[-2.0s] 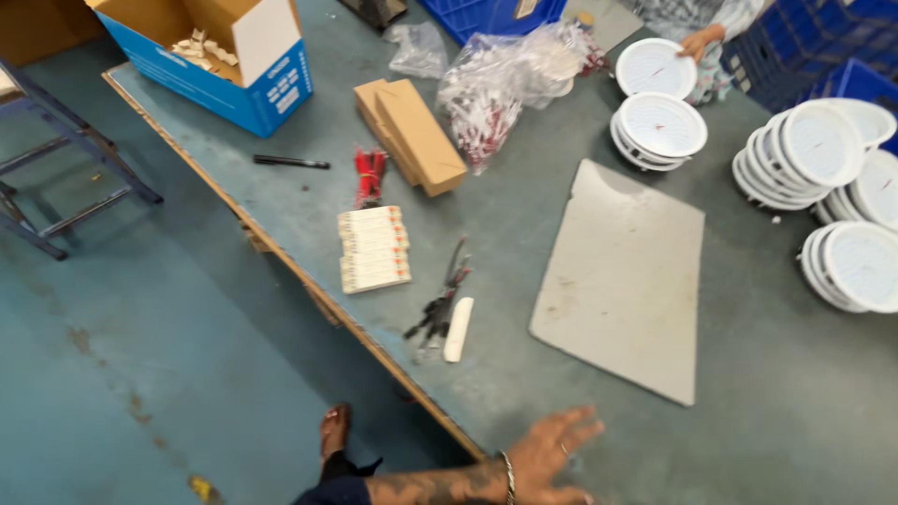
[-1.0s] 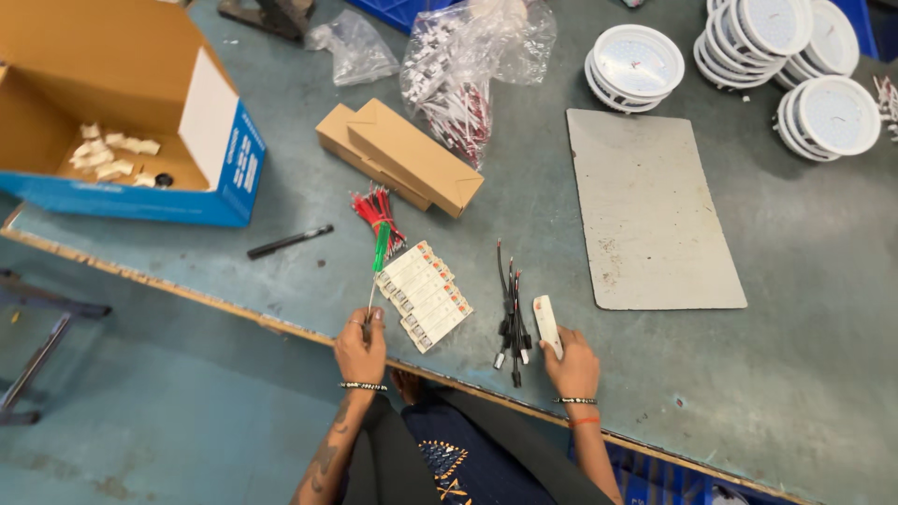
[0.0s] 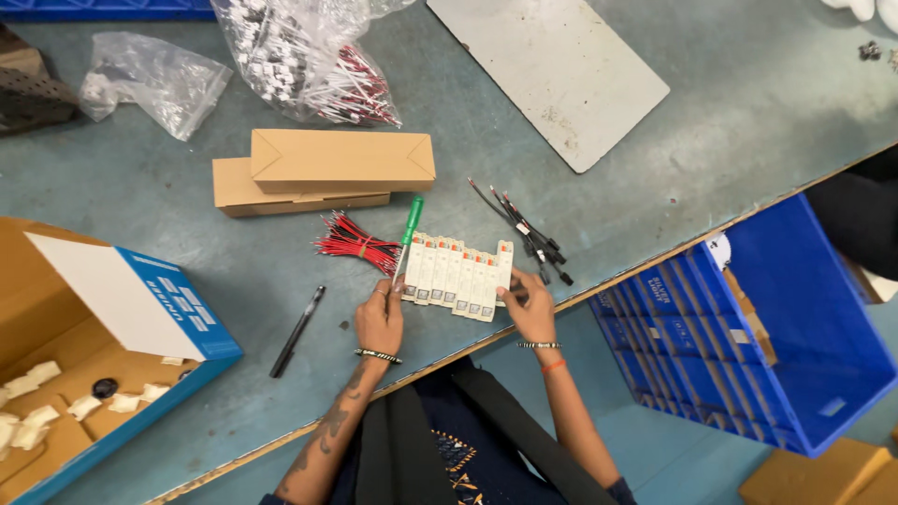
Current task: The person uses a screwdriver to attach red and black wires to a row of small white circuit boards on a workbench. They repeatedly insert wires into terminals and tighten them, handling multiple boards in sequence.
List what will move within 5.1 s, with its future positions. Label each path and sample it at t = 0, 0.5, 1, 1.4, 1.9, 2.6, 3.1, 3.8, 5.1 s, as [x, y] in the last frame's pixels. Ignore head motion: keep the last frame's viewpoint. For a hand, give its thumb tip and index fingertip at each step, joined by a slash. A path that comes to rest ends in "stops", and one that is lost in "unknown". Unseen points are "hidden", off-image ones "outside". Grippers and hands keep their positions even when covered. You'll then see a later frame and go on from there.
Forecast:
green-handled screwdriver: [408, 238] [402, 250] [281, 244] [274, 341] [274, 341] [274, 341] [274, 341] [274, 341] [278, 259]
banded bundle of red and black wires: [361, 245] [361, 245] [347, 245] [358, 266] [364, 273] [375, 267] [367, 265] [321, 270] [321, 270]
small white circuit board: [502, 272] [498, 287] stops
small bunch of black wires: hidden hidden hidden hidden hidden hidden [318, 239] [270, 285] hidden
left hand: [397, 285]/[398, 287] [375, 296]/[374, 290] [288, 303]/[269, 290] [343, 278]/[345, 274] [347, 275]/[340, 272] [349, 254]/[350, 252] [316, 233]/[320, 235] [260, 260]/[267, 261] [326, 338]/[339, 332]
right hand: [503, 291]/[510, 271] [494, 298]/[494, 283] [367, 267]/[366, 243] [383, 283]/[368, 276] [370, 296]/[368, 281] [368, 271]/[359, 265] [362, 281]/[358, 273] [378, 277]/[377, 248] [297, 267]/[289, 251]

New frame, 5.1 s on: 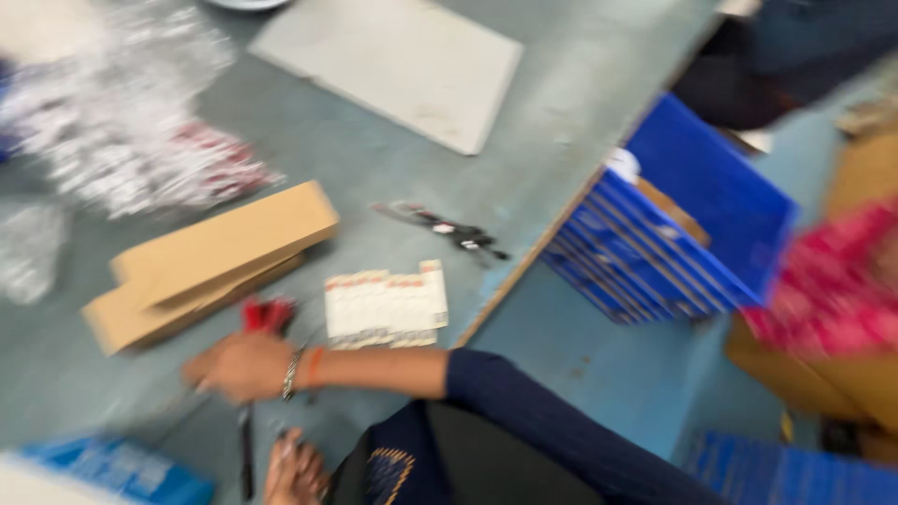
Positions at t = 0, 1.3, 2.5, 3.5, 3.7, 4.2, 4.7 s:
green-handled screwdriver: [189, 397] [422, 340] [409, 332] [326, 342] [311, 343] [303, 349] [291, 358]
small bunch of black wires: hidden [295, 424] [300, 405] [317, 386] [319, 389] [325, 384] [329, 377]
left hand: [288, 437]/[299, 423] [302, 425]/[308, 422] [308, 404]/[314, 407] [325, 377]/[322, 378] [327, 377]/[324, 379] [331, 375]/[327, 378] [333, 375]/[328, 372]
right hand: [217, 390]/[198, 381] [438, 335]/[434, 331] [442, 321]/[434, 341] [398, 289]/[413, 325] [372, 289]/[391, 325] [359, 294]/[381, 326] [338, 312]/[369, 336]

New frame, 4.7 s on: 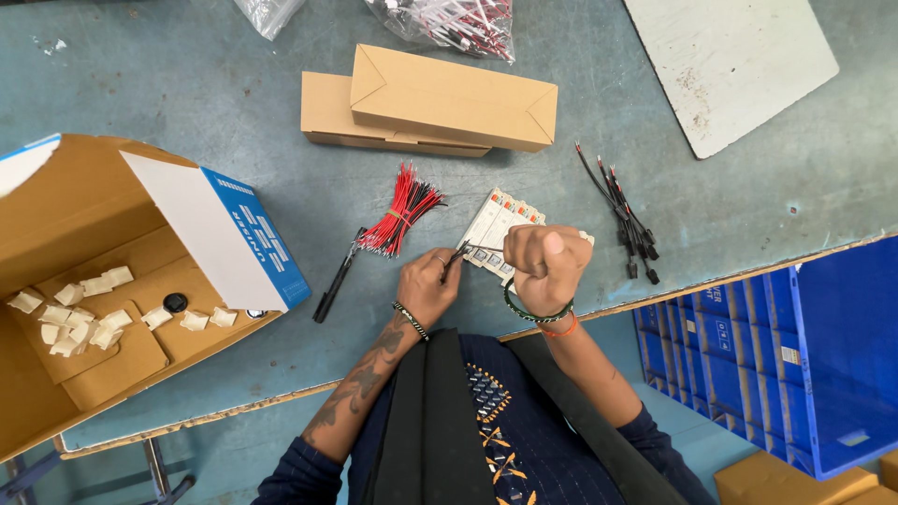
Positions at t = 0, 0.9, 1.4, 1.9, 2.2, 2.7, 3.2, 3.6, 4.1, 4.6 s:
green-handled screwdriver: [502, 251] [498, 254] [534, 266] [540, 268] [539, 267] [535, 264] [520, 261] [513, 259] [532, 265] [577, 281]
small bunch of black wires: [453, 260] [395, 260] [451, 276] [451, 269] [452, 265] [461, 260] [463, 256] [465, 256] [405, 283] [468, 273]
left hand: [457, 261]/[455, 255] [404, 259]/[409, 258] [466, 272]/[463, 269] [469, 268]/[461, 270] [468, 267]/[460, 266] [470, 261]/[461, 262] [470, 259]/[462, 259] [470, 257]/[463, 256] [410, 290]/[419, 280] [482, 275]/[476, 276]
right hand: [554, 237]/[547, 273] [538, 232]/[537, 268] [592, 250]/[577, 284] [596, 256]/[582, 289] [597, 257]/[581, 289] [589, 253]/[575, 285] [563, 253]/[559, 285] [547, 253]/[548, 283] [576, 246]/[572, 279] [637, 265]/[618, 294]

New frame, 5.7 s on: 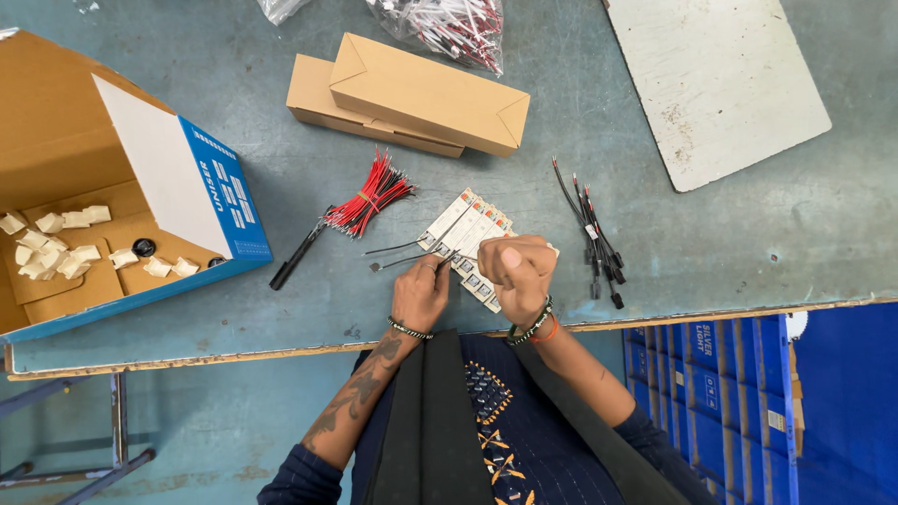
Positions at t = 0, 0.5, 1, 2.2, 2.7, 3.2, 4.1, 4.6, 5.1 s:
green-handled screwdriver: [477, 260] [475, 256] [477, 260] [509, 272] [509, 271] [504, 270] [521, 285] stops
small bunch of black wires: [442, 264] [448, 260] [374, 278] [447, 275] [452, 274] [459, 274] [452, 286] [457, 285] [460, 287]
left hand: [446, 265]/[441, 262] [450, 264]/[444, 259] [374, 287]/[381, 288] [459, 277]/[452, 277] [463, 277]/[456, 277] [467, 277]/[462, 275] [462, 299]/[464, 293] [467, 295]/[467, 288] [472, 294]/[473, 288]
right hand: [508, 252]/[518, 282] [501, 250]/[511, 279] [508, 242]/[518, 272] [549, 255]/[550, 287] [544, 259]/[550, 289] [532, 261]/[540, 289] [563, 273]/[567, 302] [551, 272]/[560, 303] [547, 274]/[557, 303]

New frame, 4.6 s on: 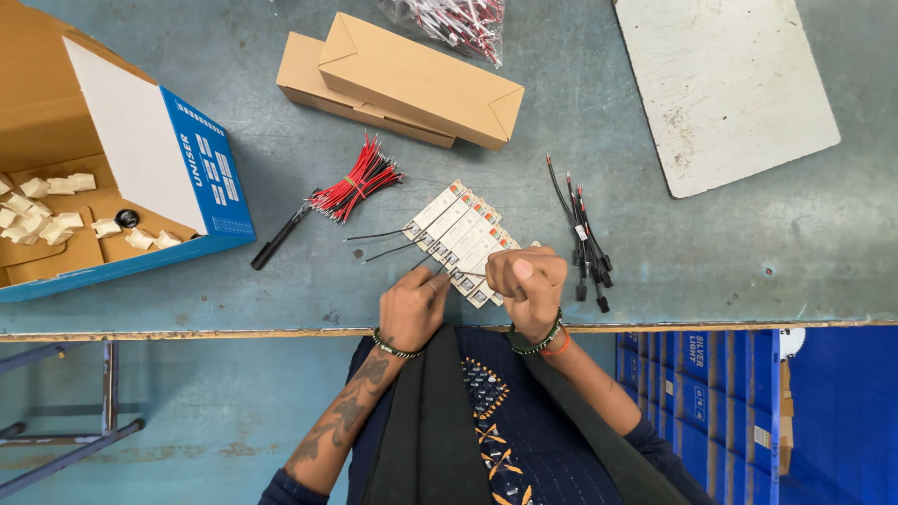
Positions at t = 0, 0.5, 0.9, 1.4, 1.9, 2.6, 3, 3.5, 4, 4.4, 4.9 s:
green-handled screwdriver: [485, 275] [483, 275] [492, 275] [448, 245] [406, 216] [399, 205] [361, 171] [385, 160] [414, 143] [423, 161] [418, 165]
banded bundle of red and black wires: [355, 182] [355, 182] [355, 182] [360, 177] [355, 171] [348, 169] [327, 185] [334, 179] [356, 161] stops
small bunch of black wires: [442, 276] [445, 278] [429, 282] [409, 287] stops
left hand: [444, 285]/[446, 278] [450, 284]/[452, 279] [437, 279]/[437, 267] [349, 165]/[342, 164] [346, 157]/[342, 157] [349, 170]/[345, 163] [321, 169]/[325, 162] [322, 160]/[327, 148] [357, 156]/[352, 119] [360, 151]/[359, 119] [362, 151]/[361, 118]
right hand: [519, 264]/[530, 297] [515, 265]/[527, 296] [534, 261]/[540, 294] [552, 243]/[556, 281] [371, 213]/[401, 230] [368, 197]/[390, 213] [325, 167]/[345, 163] [340, 160]/[352, 161] [365, 143]/[377, 144] [373, 151]/[382, 150] [374, 149]/[380, 144]

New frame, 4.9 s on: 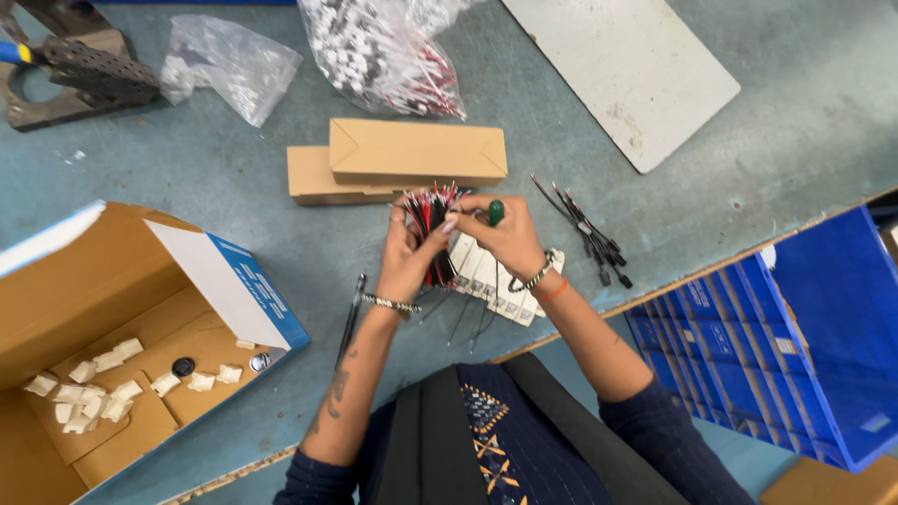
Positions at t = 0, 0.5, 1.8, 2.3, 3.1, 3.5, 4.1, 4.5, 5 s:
green-handled screwdriver: [495, 217] [498, 201] [567, 237] [601, 265] [607, 312] [607, 313] [603, 313] [601, 315] [609, 307]
banded bundle of red and black wires: [432, 236] [425, 228] [405, 258] stops
few short black wires: hidden hidden [511, 240] [507, 292] [510, 334] [514, 331] [514, 327] [516, 326] [489, 372]
left hand: [443, 223]/[427, 196] [436, 205]/[433, 197] [508, 248]/[511, 240] [519, 288]/[514, 286] [519, 333]/[513, 332] [522, 331]/[516, 331] [520, 328]/[515, 329] [521, 326]/[517, 326] [496, 372]/[493, 373]
right hand: [454, 218]/[452, 212] [453, 200]/[451, 197] [531, 230]/[525, 224] [568, 257]/[561, 264] [632, 275]/[612, 308] [633, 278]/[610, 310] [624, 281]/[605, 312] [614, 286]/[600, 314] [628, 273]/[613, 306]

